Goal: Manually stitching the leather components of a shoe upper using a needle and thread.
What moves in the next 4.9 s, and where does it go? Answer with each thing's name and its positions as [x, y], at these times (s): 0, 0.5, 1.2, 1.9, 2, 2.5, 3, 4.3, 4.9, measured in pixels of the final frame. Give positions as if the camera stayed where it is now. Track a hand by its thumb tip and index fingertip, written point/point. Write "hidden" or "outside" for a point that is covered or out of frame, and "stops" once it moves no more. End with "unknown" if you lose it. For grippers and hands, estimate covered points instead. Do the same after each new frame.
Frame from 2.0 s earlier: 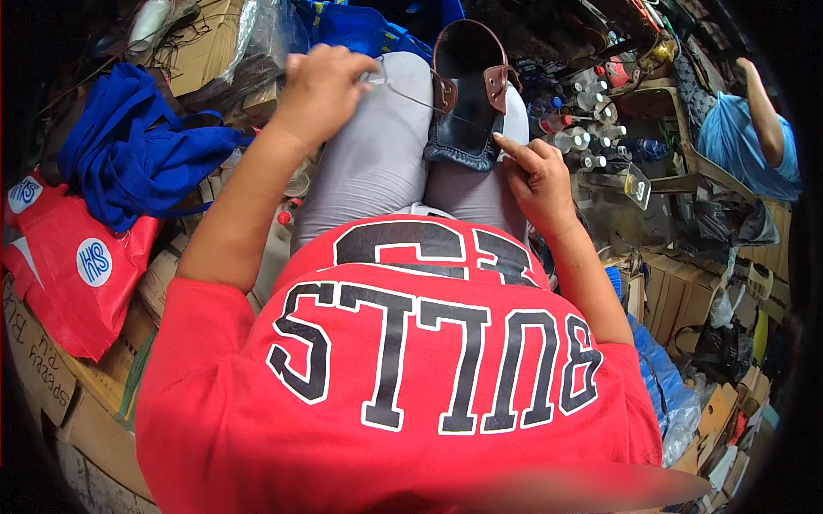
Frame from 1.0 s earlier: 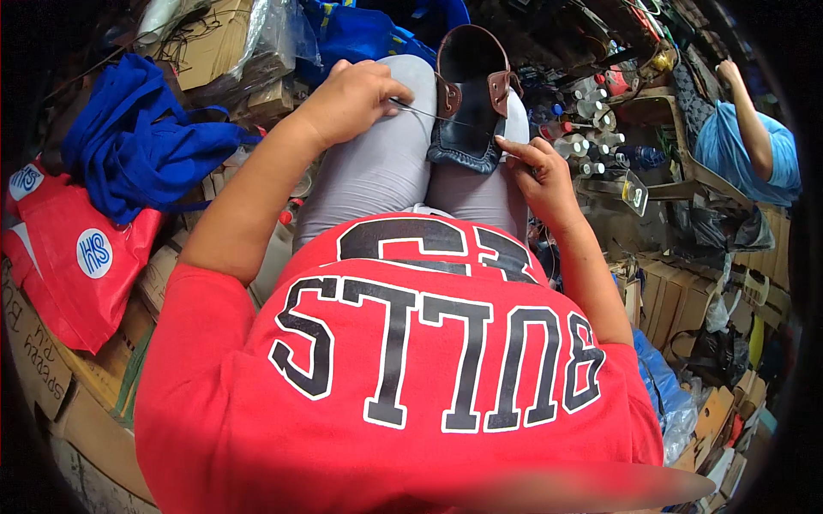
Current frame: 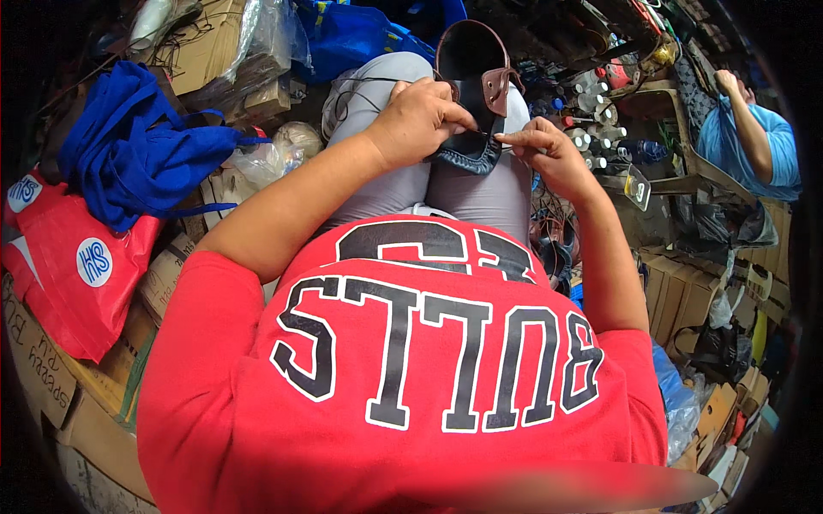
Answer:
metal sewing needle: [494, 136] [493, 135] [497, 132] [509, 130] [509, 141] hidden hidden [509, 121] [499, 136]
dark stitching thread: [360, 87] [359, 88] [373, 90] [368, 113] [371, 114] [515, 136] [447, 127] [512, 138] [392, 62]
left hand: [458, 128]/[472, 126] [460, 133]/[474, 133] [478, 136]/[473, 124] [461, 130]/[460, 129] [467, 130]/[470, 130] [475, 134]/[476, 134] [387, 127]/[398, 128] [484, 120]/[487, 71] [481, 131]/[487, 117]
right hand: [531, 162]/[499, 139] [530, 152]/[498, 136] [504, 146]/[496, 128] [508, 141]/[511, 135] [510, 149]/[513, 145] [541, 113]/[545, 108] [548, 137]/[545, 135] [527, 128]/[520, 117] [512, 145]/[504, 136]

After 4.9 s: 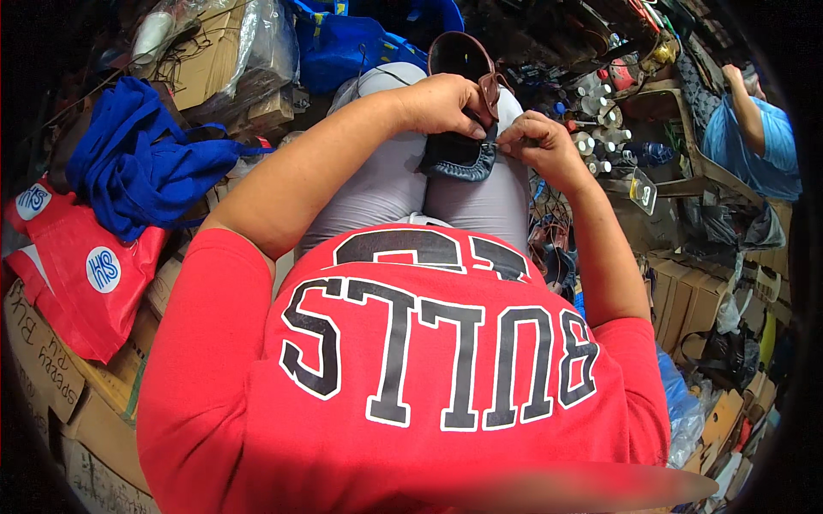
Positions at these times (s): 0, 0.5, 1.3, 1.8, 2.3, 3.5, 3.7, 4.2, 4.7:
brown and navy leather shoe upper: [473, 111] [477, 112] [473, 110] [456, 109] [456, 109] [466, 106] [461, 103] [470, 115] [469, 119]
metal sewing needle: [495, 144] [488, 146] [488, 140] hidden hidden [514, 153] [549, 135] [504, 143] [495, 139]
dark stitching thread: [386, 73] [384, 73] [374, 94] [505, 141] [512, 150] [509, 151] [512, 142] hidden hidden
left hand: [476, 140]/[483, 126] [468, 143]/[481, 136] [471, 126]/[476, 85] [411, 144]/[425, 125] [366, 32]/[362, 82] [456, 177]/[481, 156] [452, 170]/[472, 147] [475, 122]/[482, 90] [488, 126]/[495, 113]
right hand: [509, 153]/[500, 144] [516, 157]/[501, 153] [496, 151]/[498, 145] [589, 162]/[576, 144] [545, 173]/[554, 184] [517, 168]/[539, 173] [558, 160]/[571, 171] [525, 157]/[513, 145] [519, 152]/[505, 141]

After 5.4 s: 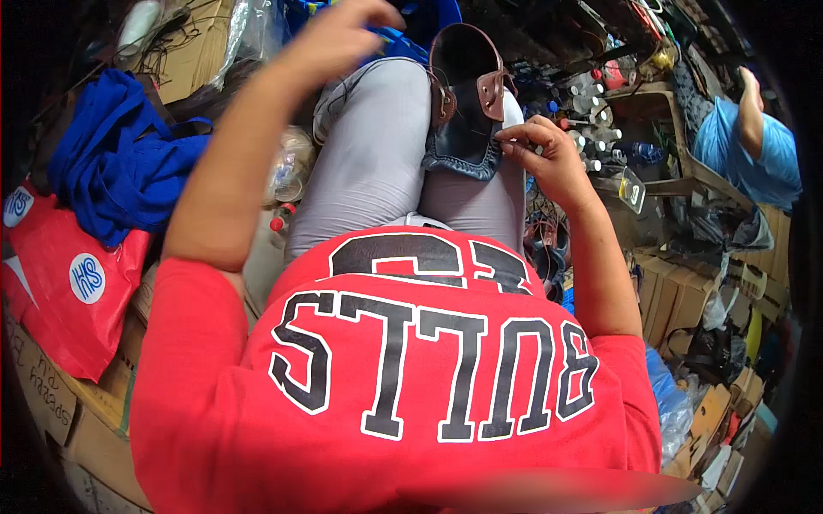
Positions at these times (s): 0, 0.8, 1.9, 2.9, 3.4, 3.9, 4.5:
dark stitching thread: [366, 72] [407, 127] [339, 119] [346, 116] stops
left hand: [371, 44]/[396, 27] [364, 121]/[383, 114] [447, 134]/[459, 130] [469, 141]/[463, 125] [466, 129]/[460, 123] [454, 136]/[469, 122] [460, 127]/[463, 126]
right hand: [505, 149]/[500, 138] [504, 169]/[490, 144] [520, 155]/[494, 137] [496, 147]/[487, 134] [500, 151]/[488, 134] [491, 152]/[482, 134] [500, 143]/[495, 132]

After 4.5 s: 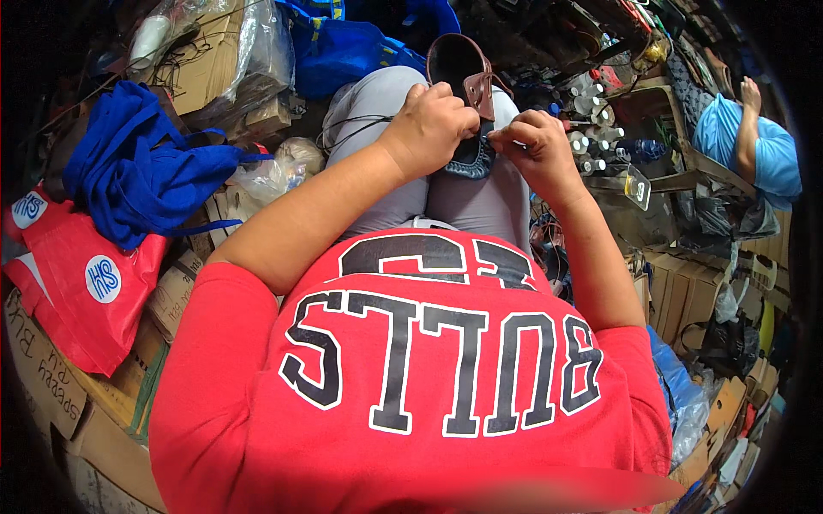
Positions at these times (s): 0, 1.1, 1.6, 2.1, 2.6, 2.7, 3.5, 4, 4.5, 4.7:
metal sewing needle: [489, 136] hidden hidden hidden hidden hidden [498, 140] [492, 142] [503, 139] [507, 137]
dark stitching thread: [360, 121] [361, 120] [416, 122] [411, 121] [410, 120] [511, 155] hidden hidden hidden [387, 90]
left hand: [465, 131]/[468, 130] [463, 135]/[466, 134] [364, 126]/[367, 125] [359, 134]/[357, 123] [387, 113]/[389, 79] [457, 127]/[458, 88] [479, 137]/[492, 127] [464, 140]/[479, 137] [471, 132]/[485, 113] [454, 137]/[459, 94]
right hand: [504, 145]/[498, 135] [533, 119]/[529, 111] [568, 140]/[567, 141] [548, 155]/[550, 152] [587, 176]/[583, 163] [543, 145]/[540, 134] [509, 151]/[501, 140] [515, 150]/[503, 150] [497, 144]/[485, 130] [510, 143]/[509, 148]

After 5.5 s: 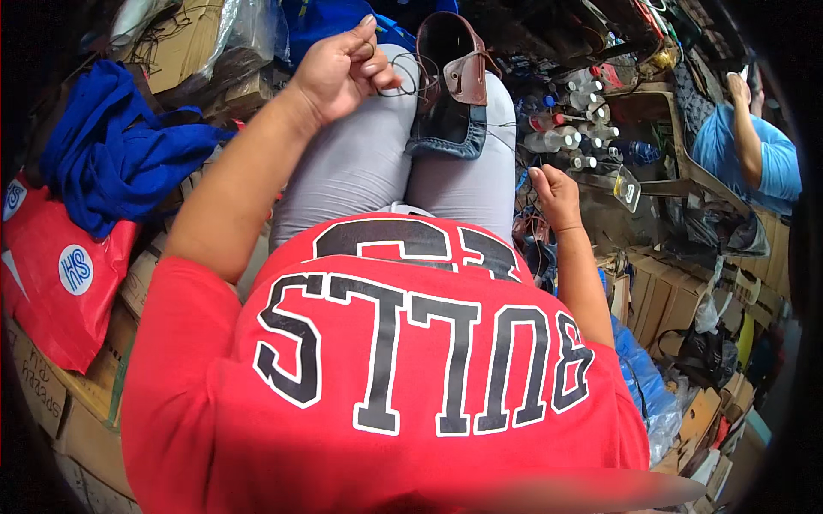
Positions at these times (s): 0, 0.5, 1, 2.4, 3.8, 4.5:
brown and navy leather shoe upper: [450, 95] [460, 112] [458, 112] stops
metal sewing needle: hidden hidden [495, 153] [493, 137] [476, 136] [477, 133]
dark stitching thread: [404, 77] [501, 150] [485, 151] hidden [398, 66] [400, 70]
left hand: [368, 12]/[352, 54] [479, 111]/[481, 90] [473, 112]/[473, 98] [468, 132]/[491, 112] [415, 134]/[428, 125] [429, 128]/[441, 129]
right hand: [531, 172]/[540, 181] [532, 131]/[530, 124] [499, 172]/[516, 179] [504, 147]/[494, 137] [512, 162]/[484, 144] [506, 145]/[484, 135]

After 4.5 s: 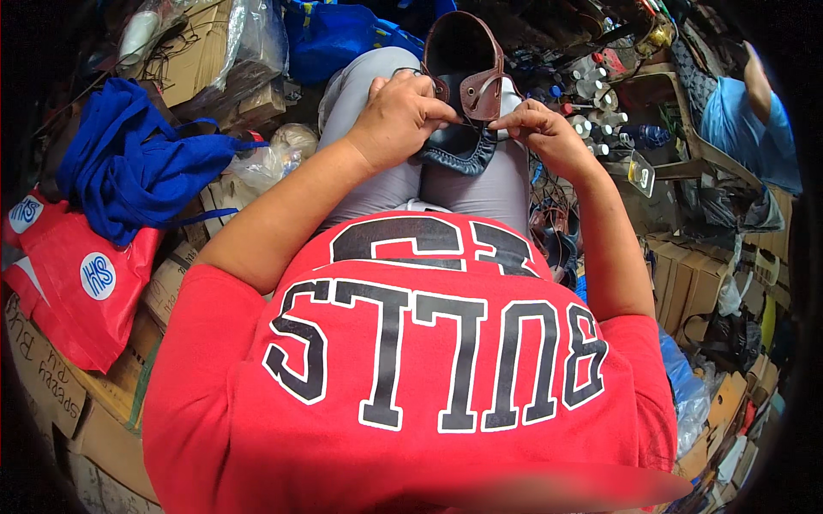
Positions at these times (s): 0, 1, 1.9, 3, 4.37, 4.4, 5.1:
brown and navy leather shoe upper: [463, 100] [467, 98] [467, 96] [467, 99] [456, 96] [456, 95] [488, 116]
metal sewing needle: [487, 126] [490, 123] [510, 137] hidden [483, 142] [481, 144] hidden
dark stitching thread: [406, 69] [418, 74] [503, 138] [409, 86] [430, 103] [428, 103] [565, 187]
left hand: [440, 124]/[452, 124] [465, 130]/[464, 116] [457, 123]/[457, 119] [364, 93]/[370, 83] [406, 93]/[407, 89] [414, 83]/[418, 83] [170, 37]/[176, 27]
right hand: [517, 136]/[494, 127] [499, 140]/[490, 121] [514, 154]/[520, 148] [574, 98]/[565, 100] [500, 147]/[486, 139] [498, 149]/[485, 141] [599, 181]/[596, 176]

